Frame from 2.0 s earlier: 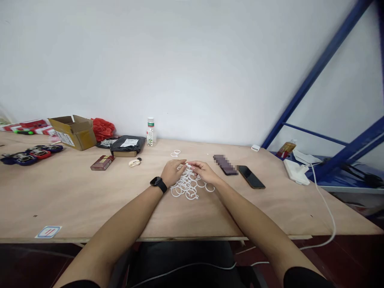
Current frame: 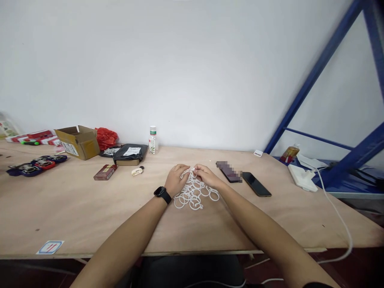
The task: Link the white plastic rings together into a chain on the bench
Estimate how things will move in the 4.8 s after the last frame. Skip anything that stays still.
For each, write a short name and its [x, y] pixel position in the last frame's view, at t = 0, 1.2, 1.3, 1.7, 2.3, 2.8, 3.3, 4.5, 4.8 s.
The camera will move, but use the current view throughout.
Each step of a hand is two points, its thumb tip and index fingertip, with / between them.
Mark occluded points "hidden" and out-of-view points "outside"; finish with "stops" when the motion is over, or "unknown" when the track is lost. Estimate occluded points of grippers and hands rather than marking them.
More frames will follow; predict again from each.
left hand: [188, 173]/[191, 169] [189, 179]/[191, 175] [191, 178]/[193, 172] [193, 178]/[192, 181] [193, 184]/[190, 169] [194, 197]/[192, 178] [195, 188]/[194, 183] [196, 186]/[194, 178] [194, 182]/[192, 176]
right hand: [194, 171]/[195, 174] [199, 174]/[195, 169] [198, 175]/[195, 172] [199, 178]/[194, 177] [198, 183]/[191, 172] [195, 205]/[189, 177] [195, 192]/[192, 178] [198, 179]/[193, 175] [197, 178]/[193, 174]

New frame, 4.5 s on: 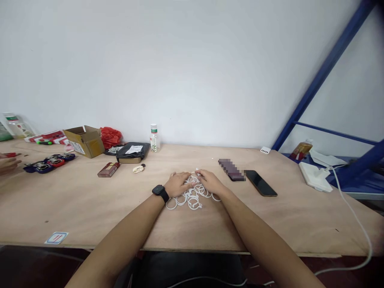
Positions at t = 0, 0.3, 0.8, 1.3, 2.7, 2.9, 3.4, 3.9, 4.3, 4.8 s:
white plastic ring: hidden hidden hidden hidden hidden [195, 180] [192, 173] [189, 173] [191, 169] [202, 170]
left hand: [195, 183]/[194, 175] [193, 179]/[192, 173] [194, 177]/[193, 179] [195, 180]/[194, 170] [194, 182]/[192, 185] [190, 182]/[190, 184] [192, 177]/[191, 177] [193, 177]/[188, 177] [192, 176]/[190, 171] [193, 181]/[189, 180]
right hand: [199, 177]/[194, 173] [197, 175]/[193, 172] [194, 175]/[192, 174] [195, 173]/[193, 172] [197, 181]/[190, 179] [198, 181]/[192, 180] [195, 176]/[192, 170] [196, 172]/[193, 173] [198, 169]/[196, 169] [205, 171]/[205, 172]

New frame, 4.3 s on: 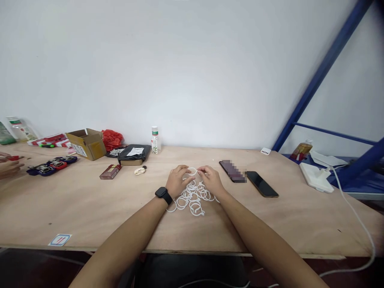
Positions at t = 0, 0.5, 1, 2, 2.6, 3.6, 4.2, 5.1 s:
white plastic ring: [192, 171] [203, 172] [197, 165] stops
white plastic ring: hidden hidden hidden hidden hidden [189, 179] [191, 182] [198, 176]
left hand: [194, 177]/[191, 173] [194, 183]/[191, 182] [195, 184]/[191, 184] [193, 176]/[193, 177] [194, 179]/[191, 183] [186, 183]/[188, 180] [190, 184]/[189, 184] [195, 182]/[197, 178]
right hand: [200, 171]/[197, 171] [207, 173]/[206, 174] [201, 171]/[198, 167] [196, 175]/[193, 175] [193, 177]/[192, 178] [197, 180]/[192, 175] [195, 183]/[191, 177] [196, 175]/[193, 176]

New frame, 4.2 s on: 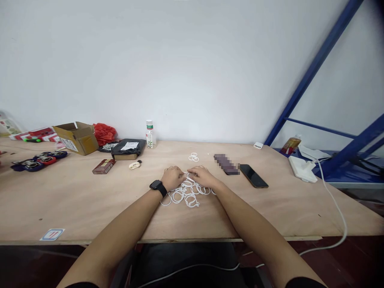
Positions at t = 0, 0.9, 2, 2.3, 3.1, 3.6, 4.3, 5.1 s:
white plastic ring: [187, 175] [193, 169] [201, 163] hidden hidden hidden hidden hidden
white plastic ring: hidden hidden [196, 176] [193, 172] [192, 169] [201, 162] [204, 163] [204, 163]
left hand: [186, 177]/[184, 177] [190, 175]/[192, 171] [190, 177]/[190, 174] [190, 177]/[190, 170] [189, 171]/[191, 170] [189, 173]/[190, 168] [186, 175]/[186, 170] [186, 171]/[188, 164]
right hand: [191, 176]/[187, 171] [192, 168]/[188, 169] [203, 174]/[200, 175] [200, 167]/[198, 167] [193, 167]/[190, 165] [204, 160]/[203, 159] [193, 174]/[191, 175] [195, 166]/[192, 164]

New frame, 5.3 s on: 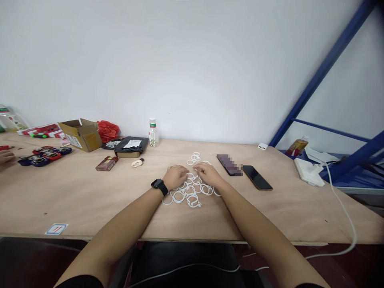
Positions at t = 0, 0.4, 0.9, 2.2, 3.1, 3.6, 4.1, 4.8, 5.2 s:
left hand: [188, 175]/[189, 172] [188, 173]/[188, 174] [193, 171]/[193, 169] [192, 171]/[195, 170] [188, 170]/[193, 165] [186, 167]/[188, 162] [189, 170]/[190, 168] stops
right hand: [199, 171]/[192, 168] [194, 172]/[190, 169] [194, 166]/[193, 167] [191, 171]/[189, 168] [193, 167]/[190, 166] [199, 167]/[196, 163] [195, 182]/[189, 183] [193, 169]/[190, 168] [191, 169]/[190, 167]

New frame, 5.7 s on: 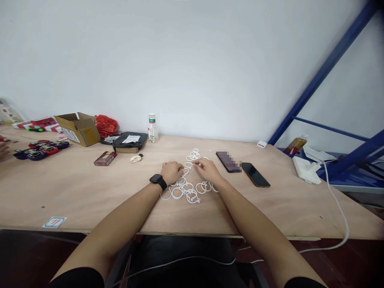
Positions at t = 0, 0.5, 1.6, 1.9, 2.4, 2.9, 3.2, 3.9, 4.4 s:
white plastic ring: hidden hidden hidden hidden [185, 179] [190, 169] [191, 168] [199, 162] [199, 162]
left hand: [181, 169]/[183, 169] [186, 168]/[189, 167] [181, 169]/[185, 168] [182, 167]/[186, 167] [183, 167]/[187, 167] [187, 167]/[190, 168] [189, 169]/[190, 171] [192, 178]/[190, 175] [183, 175]/[185, 175]
right hand: [196, 165]/[191, 163] [190, 170]/[188, 170] [191, 171]/[186, 169] [187, 181]/[184, 181] [185, 181]/[183, 178] [190, 170]/[187, 166] [191, 169]/[188, 168] [198, 163]/[194, 159] [191, 176]/[187, 175]

